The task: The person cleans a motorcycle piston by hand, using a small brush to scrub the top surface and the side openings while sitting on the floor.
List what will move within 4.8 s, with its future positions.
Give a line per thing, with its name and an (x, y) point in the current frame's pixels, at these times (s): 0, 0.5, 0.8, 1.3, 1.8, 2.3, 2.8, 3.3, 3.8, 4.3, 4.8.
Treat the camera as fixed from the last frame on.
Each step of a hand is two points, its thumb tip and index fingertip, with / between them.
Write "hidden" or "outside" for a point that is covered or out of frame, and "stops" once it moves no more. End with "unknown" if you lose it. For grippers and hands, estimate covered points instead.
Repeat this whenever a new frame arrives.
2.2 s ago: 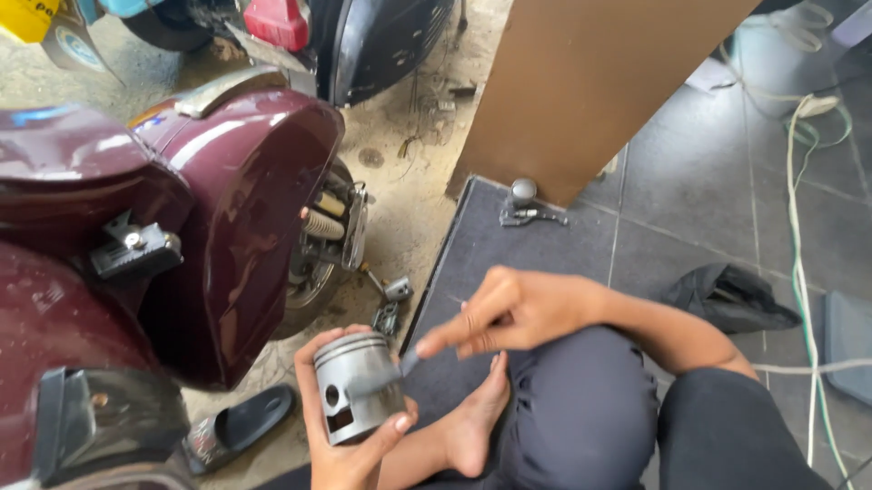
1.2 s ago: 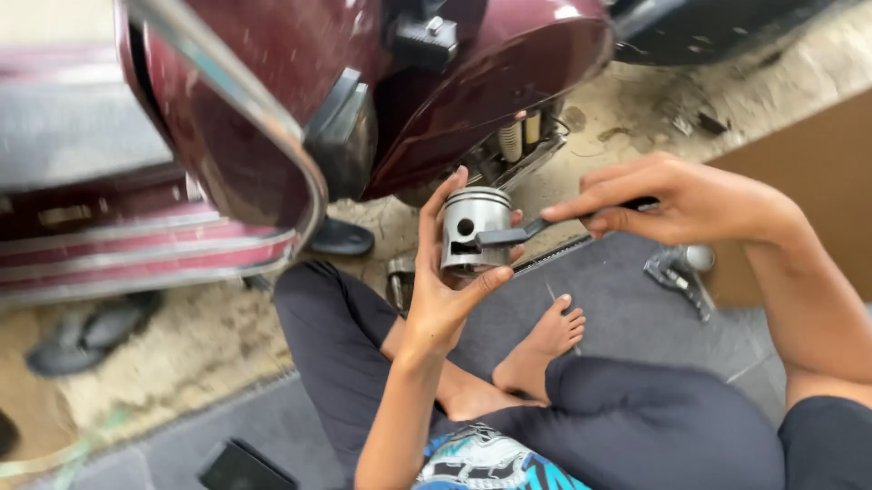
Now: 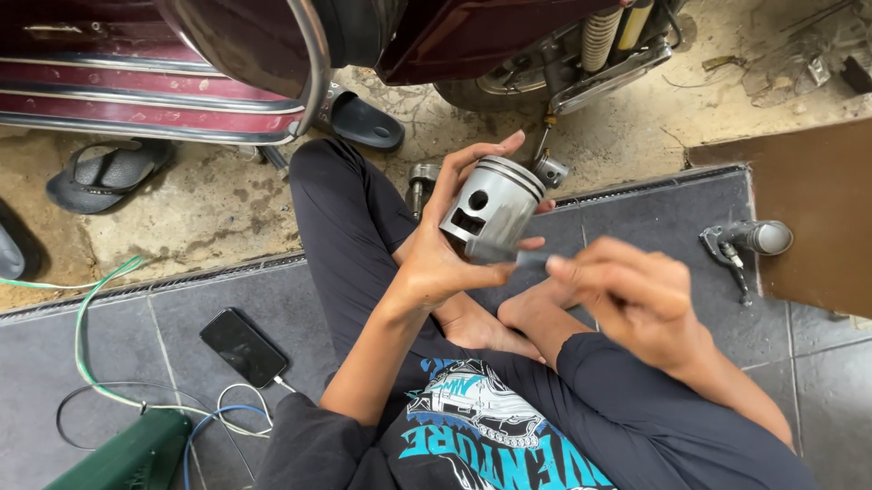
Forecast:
large silver piston: (493, 208) (487, 203) (474, 201) (478, 191) (490, 195) (497, 197) (491, 200) (499, 202) stops
small black wire brush: (534, 260) (541, 225) (546, 203) (540, 221) (513, 238) (511, 242) (520, 227) (523, 236) (529, 237) (523, 243) (521, 244)
left hand: (522, 268)/(503, 158) (518, 256)/(495, 156) (503, 252)/(483, 155) (506, 242)/(483, 146) (518, 244)/(496, 151) (519, 248)/(502, 155) (511, 245)/(493, 153) (520, 248)/(502, 158) (528, 241)/(508, 151) (527, 246)/(509, 155) (524, 249)/(507, 159)
right hand: (572, 277)/(552, 265) (572, 248)/(559, 236) (578, 233)/(566, 215) (570, 246)/(561, 237) (558, 264)/(535, 247) (550, 260)/(534, 245) (553, 254)/(541, 232) (556, 258)/(544, 239) (565, 263)/(549, 240) (564, 267)/(547, 246) (562, 269)/(544, 248)

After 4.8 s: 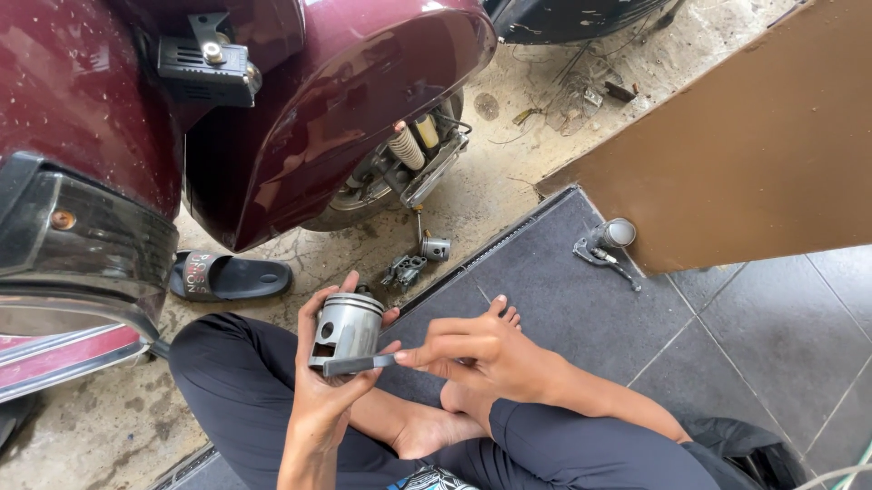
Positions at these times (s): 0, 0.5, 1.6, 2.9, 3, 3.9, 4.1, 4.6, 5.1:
small black wire brush: (383, 361) (379, 358) (381, 317) (379, 350) (380, 348) (378, 338) (387, 320) (388, 322) (384, 332)
left hand: (382, 367)/(339, 295) (378, 365)/(335, 296) (369, 368)/(326, 301) (375, 372)/(333, 304) (379, 371)/(335, 303) (373, 367)/(329, 296) (372, 367)/(326, 298) (369, 367)/(320, 298) (373, 372)/(316, 295)
right hand: (429, 365)/(402, 356) (419, 363)/(395, 354) (420, 332)/(397, 317) (416, 361)/(398, 353) (416, 356)/(398, 346) (404, 346)/(407, 358) (413, 329)/(408, 334) (415, 332)/(416, 339) (416, 339)/(411, 346)

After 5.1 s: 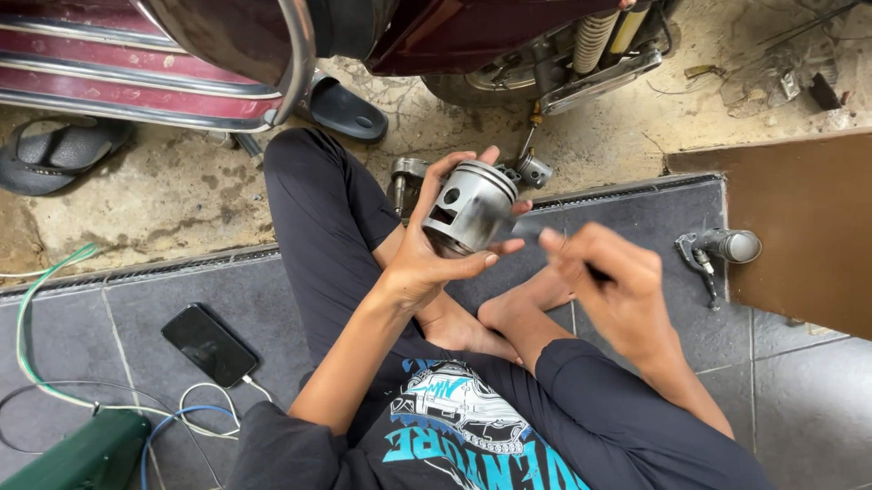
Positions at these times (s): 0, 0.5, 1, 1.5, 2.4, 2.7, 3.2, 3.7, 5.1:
small black wire brush: (523, 229) (524, 235) (547, 235) (519, 256) (531, 221) (517, 241) (509, 247) (509, 270) (521, 247)
left hand: (501, 263)/(474, 156) (488, 261)/(475, 157) (499, 267)/(482, 177) (472, 273)/(465, 181) (444, 254)/(456, 165) (429, 239)/(494, 193) (427, 238)/(496, 205) (441, 277)/(465, 173) (446, 254)/(469, 155)
right hand: (556, 252)/(544, 256) (547, 250)/(547, 269) (565, 243)/(579, 260) (546, 277)/(550, 281) (555, 248)/(549, 229) (542, 256)/(538, 268) (534, 259)/(529, 277) (523, 283)/(511, 272) (540, 273)/(551, 292)

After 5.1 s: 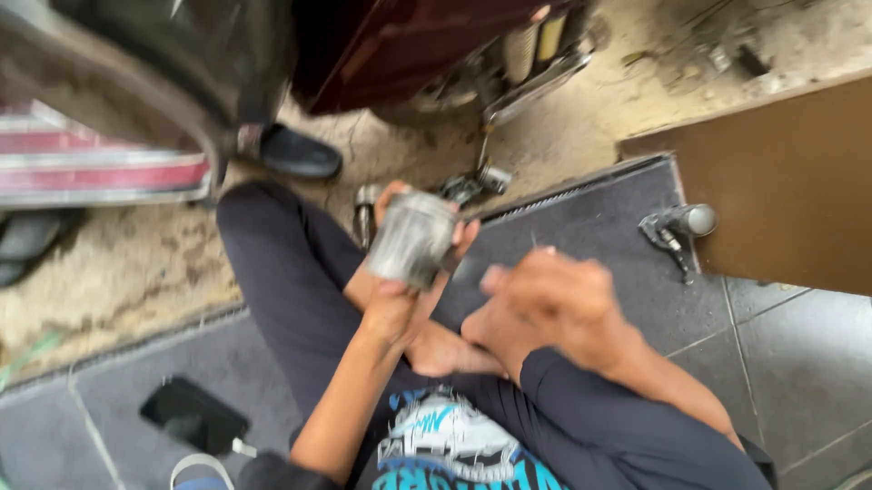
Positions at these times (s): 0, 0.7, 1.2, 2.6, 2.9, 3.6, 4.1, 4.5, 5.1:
large silver piston: (413, 240) (417, 234) (407, 227) (411, 229) (409, 233) (406, 234) (393, 227) (411, 235) (412, 228)
small black wire brush: (471, 272) (520, 237) (532, 237) (507, 240) (493, 255) (504, 270) (504, 253) (507, 247) (498, 259)
left hand: (395, 297)/(407, 190) (384, 266)/(410, 181) (371, 257)/(419, 185) (373, 257)/(433, 196) (375, 257)/(425, 193) (362, 255)/(433, 202) (356, 252)/(414, 195) (368, 260)/(429, 198) (368, 255)/(441, 204)
right hand: (495, 294)/(509, 311) (545, 264)/(544, 241) (554, 266)/(546, 241) (517, 267)/(511, 239) (517, 278)/(506, 255) (532, 290)/(519, 273) (527, 277)/(512, 255) (528, 267)/(522, 249) (523, 284)/(510, 263)

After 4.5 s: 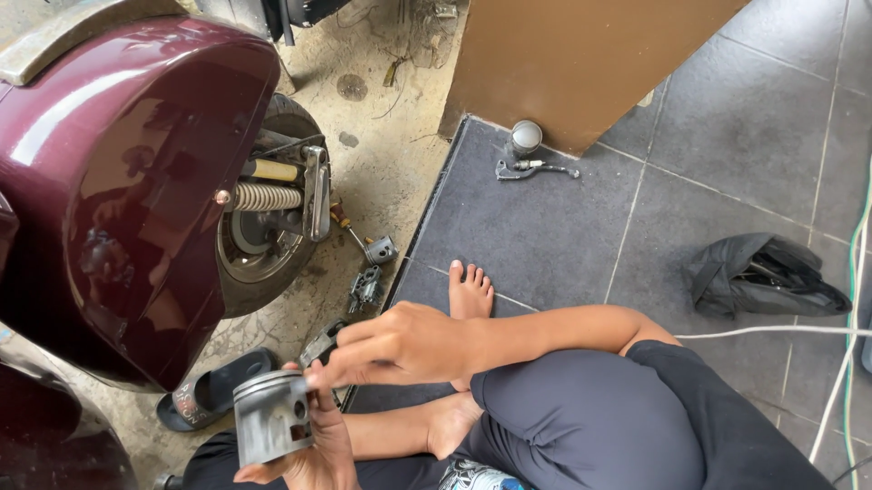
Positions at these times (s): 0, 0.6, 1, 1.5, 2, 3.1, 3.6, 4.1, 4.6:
large silver piston: (274, 416) (267, 414) (265, 420) (267, 417) (271, 418) (270, 412) (243, 445) (248, 453) outside
small black wire brush: (302, 388) (296, 410) (299, 427) (304, 423) (300, 426) (297, 393) (304, 379) (308, 374) (329, 375)
left hand: (245, 478)/(271, 373) (237, 478)/(284, 367) (235, 487)/(281, 368) (238, 480)/(276, 372) (239, 481)/(275, 374) (245, 470)/(244, 383) outside/(226, 403) (270, 488)/(218, 411) outside/(186, 464)
right hand: (343, 376)/(313, 380) (341, 398)/(309, 401) (343, 406)/(314, 413) (348, 408)/(317, 413) (344, 409)/(314, 414) (324, 388)/(333, 395) (328, 372)/(321, 376) (328, 375)/(328, 374) (345, 375)/(346, 369)

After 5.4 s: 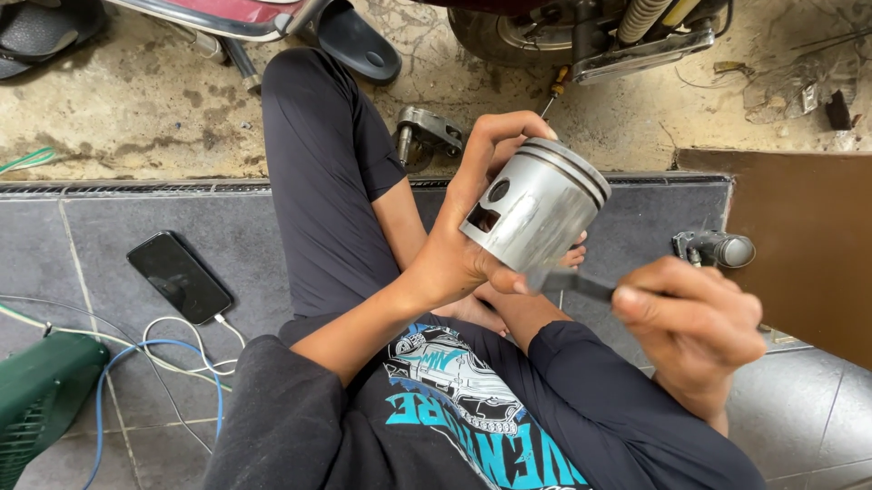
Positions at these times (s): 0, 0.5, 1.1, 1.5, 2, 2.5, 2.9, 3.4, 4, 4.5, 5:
small black wire brush: (594, 289) (616, 263) (640, 231) (642, 231) (636, 239) (631, 239) (633, 231) (635, 225) (634, 220) (631, 216) (622, 253)
left hand: (527, 288)/(540, 141) (549, 287)/(541, 142) (560, 257)/(528, 139) (557, 262)/(527, 140) (560, 265)/(521, 139) (557, 251)/(517, 140) (560, 252)/(516, 139) (562, 254)/(517, 140) (562, 246)/(518, 138) (557, 244)/(514, 138) (549, 252)/(514, 140)
right hand: (623, 293)/(622, 297) (635, 279)/(645, 277) (656, 256)/(660, 251) (659, 256)/(665, 250) (651, 262)/(659, 259) (645, 260)/(655, 259) (644, 256)/(656, 253) (648, 251)/(656, 246) (646, 243)/(655, 240) (642, 238)/(650, 237) (635, 271)/(644, 265)

